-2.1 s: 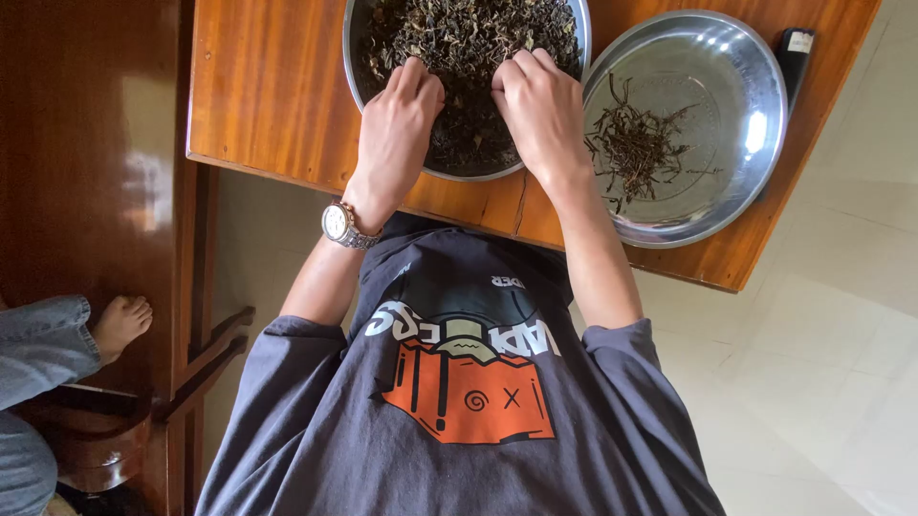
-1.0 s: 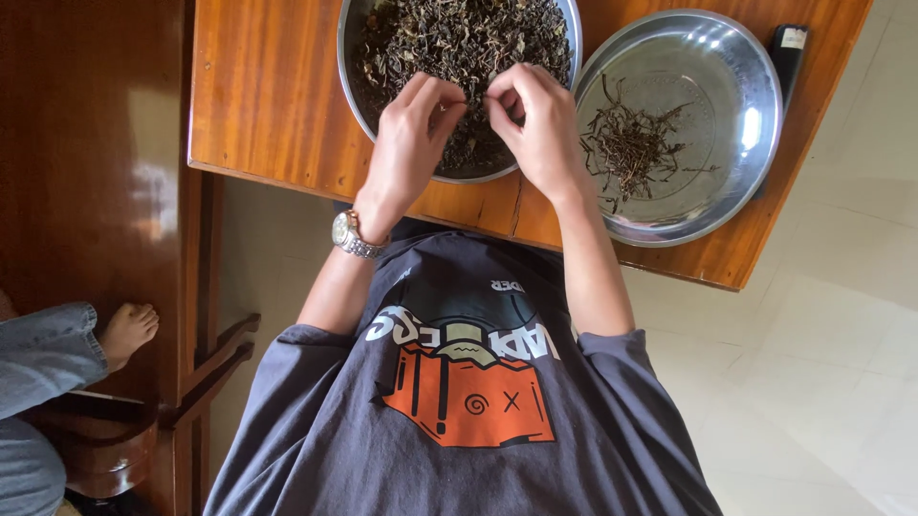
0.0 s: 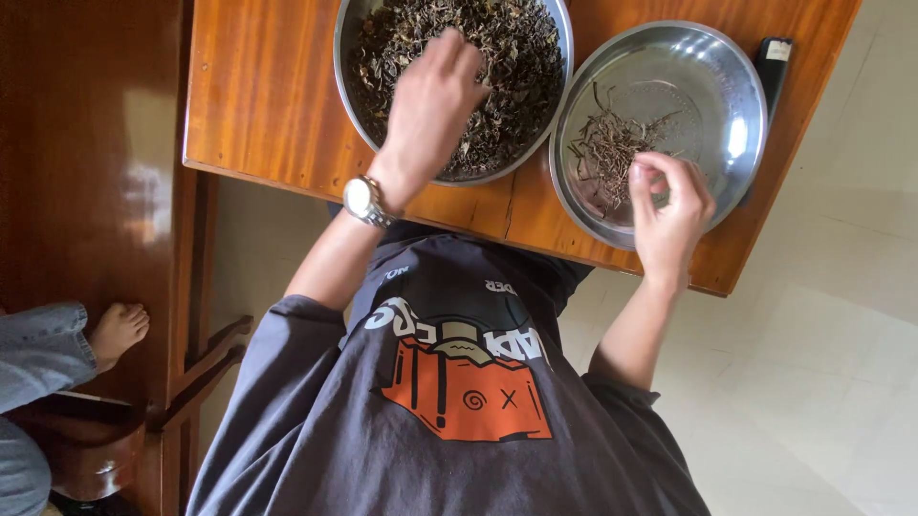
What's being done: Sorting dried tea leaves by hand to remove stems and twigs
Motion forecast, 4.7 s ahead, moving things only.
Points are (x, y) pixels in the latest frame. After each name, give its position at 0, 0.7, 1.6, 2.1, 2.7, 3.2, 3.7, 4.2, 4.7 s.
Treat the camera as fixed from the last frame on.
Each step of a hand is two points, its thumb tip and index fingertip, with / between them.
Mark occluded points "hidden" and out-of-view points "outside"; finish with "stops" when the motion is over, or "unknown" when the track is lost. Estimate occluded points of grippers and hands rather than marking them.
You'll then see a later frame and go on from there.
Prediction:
left hand: (488, 89)/(470, 64) (465, 64)/(469, 49) (649, 161)/(645, 163) (635, 185)/(640, 168) (432, 129)/(431, 118) (454, 144)/(436, 128) (445, 140)/(425, 130) (418, 22)/(405, 19) (431, 1)/(408, 8)
right hand: (638, 164)/(640, 158) (632, 171)/(632, 166) (662, 155)/(658, 165) (664, 171)/(661, 175) (483, 101)/(493, 46) (492, 75)/(488, 42) (503, 57)/(493, 52) (517, 88)/(522, 72) (509, 72)/(522, 50)

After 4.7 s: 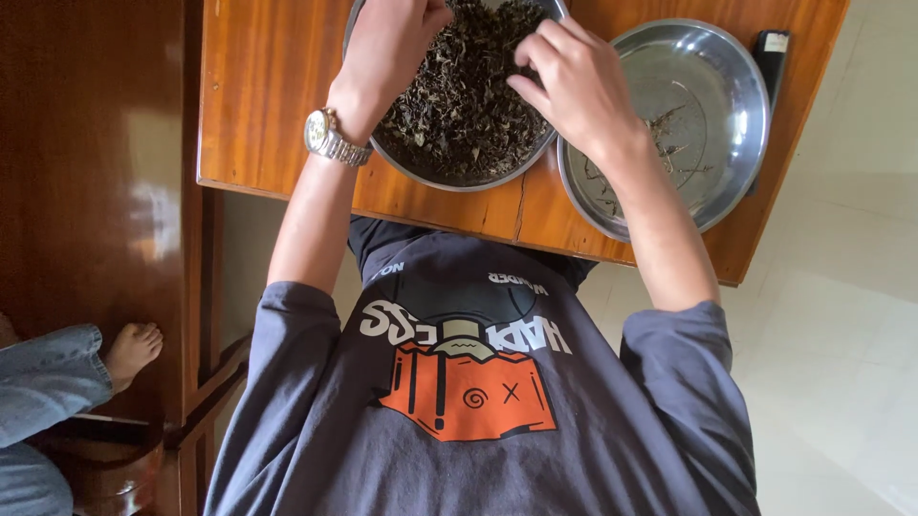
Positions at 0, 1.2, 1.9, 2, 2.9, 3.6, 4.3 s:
left hand: (434, 15)/(414, 23) (432, 60)/(413, 49) (433, 54)/(426, 64) (454, 66)/(439, 59) (422, 76)/(442, 63) (441, 61)/(439, 68) (511, 99)/(521, 98)
right hand: (512, 79)/(524, 57) (494, 65)/(505, 43) (496, 59)/(503, 50) (499, 56)/(502, 42) (626, 151)/(636, 144) (506, 50)/(501, 40) (553, 82)/(555, 79)

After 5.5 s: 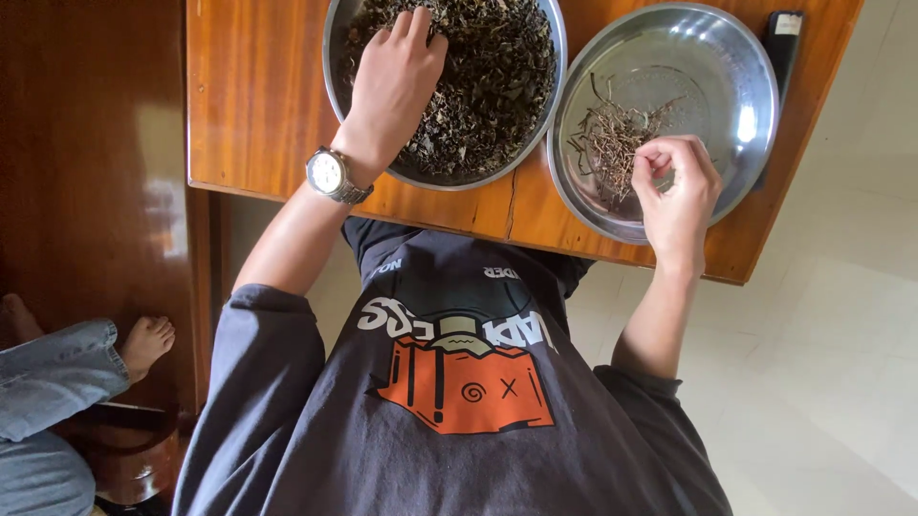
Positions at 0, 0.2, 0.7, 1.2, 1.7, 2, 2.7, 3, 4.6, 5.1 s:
thin tea stem with leaf bit: (637, 155) (630, 153) (562, 128) (498, 122) (592, 133) (626, 146) (639, 152) hidden hidden hidden
left hand: (413, 59)/(424, 56) (414, 58)/(425, 53) (474, 104)/(478, 95) (493, 121)/(494, 116) (564, 132)/(571, 136) (619, 148)/(618, 148) (633, 157)/(626, 155) (518, 156)/(501, 123) (428, 86)/(427, 30) unknown
right hand: (644, 155)/(643, 154) (638, 155)/(639, 154) (570, 125)/(577, 128) (503, 123)/(515, 119) (600, 145)/(613, 133) (617, 151)/(622, 153) (637, 157)/(638, 161) (637, 167)/(644, 160) (465, 88)/(454, 48) unknown

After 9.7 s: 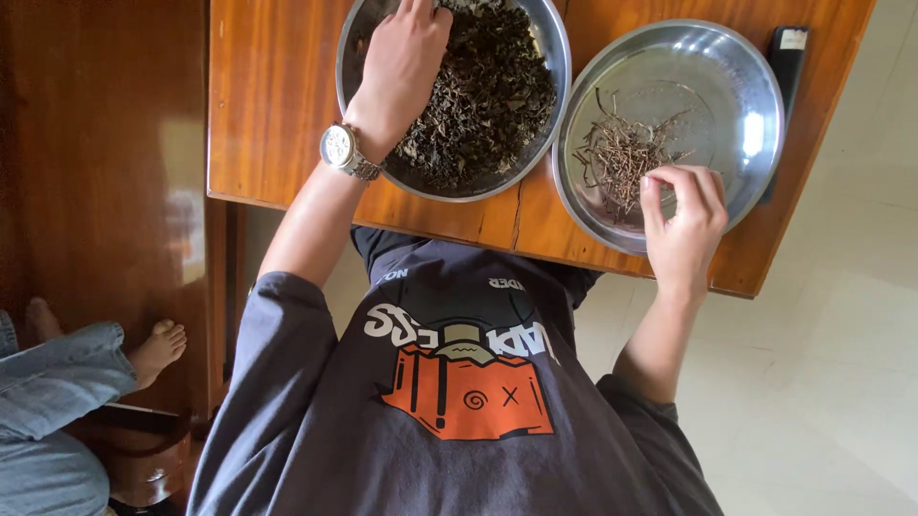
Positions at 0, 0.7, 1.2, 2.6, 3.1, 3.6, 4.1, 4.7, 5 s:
left hand: (413, 46)/(433, 33) (421, 87)/(422, 88) (416, 98)/(410, 86) (465, 108)/(449, 90) (444, 92)/(441, 94) (425, 100)/(447, 97) (476, 120)/(447, 91) (460, 110)/(455, 78) (458, 101)/(458, 77)
right hand: (652, 174)/(654, 178) (486, 57)/(473, 48) (450, 46)/(452, 45) (661, 166)/(670, 172) (536, 149)/(549, 141) (532, 155)/(544, 152) (514, 130)/(519, 108) (484, 103)/(480, 68) (475, 103)/(471, 68)

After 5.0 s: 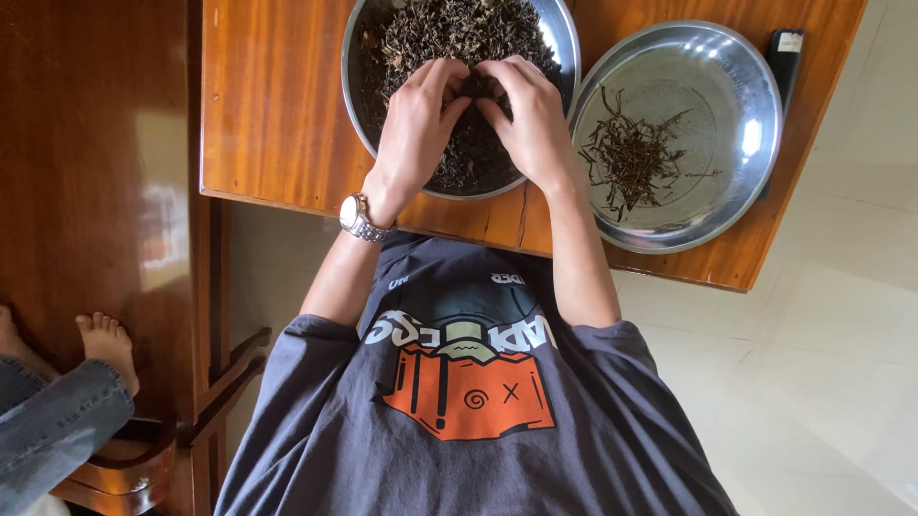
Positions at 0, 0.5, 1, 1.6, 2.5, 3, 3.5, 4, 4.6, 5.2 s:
left hand: (464, 99)/(465, 76) (460, 86)/(458, 78) (460, 84)/(457, 83) (453, 86)/(456, 87) (455, 108)/(435, 92) (442, 86)/(429, 89) (454, 107)/(435, 92) (429, 108)/(422, 113) (413, 110)/(417, 108) (407, 106)/(403, 108)
right hand: (480, 102)/(478, 67) (482, 90)/(476, 54) (480, 90)/(482, 70) (478, 88)/(480, 82) (696, 156)/(681, 158) (505, 105)/(495, 99) (506, 99)/(493, 94) (462, 87)/(455, 65) (467, 60)/(457, 59) (448, 65)/(458, 70)

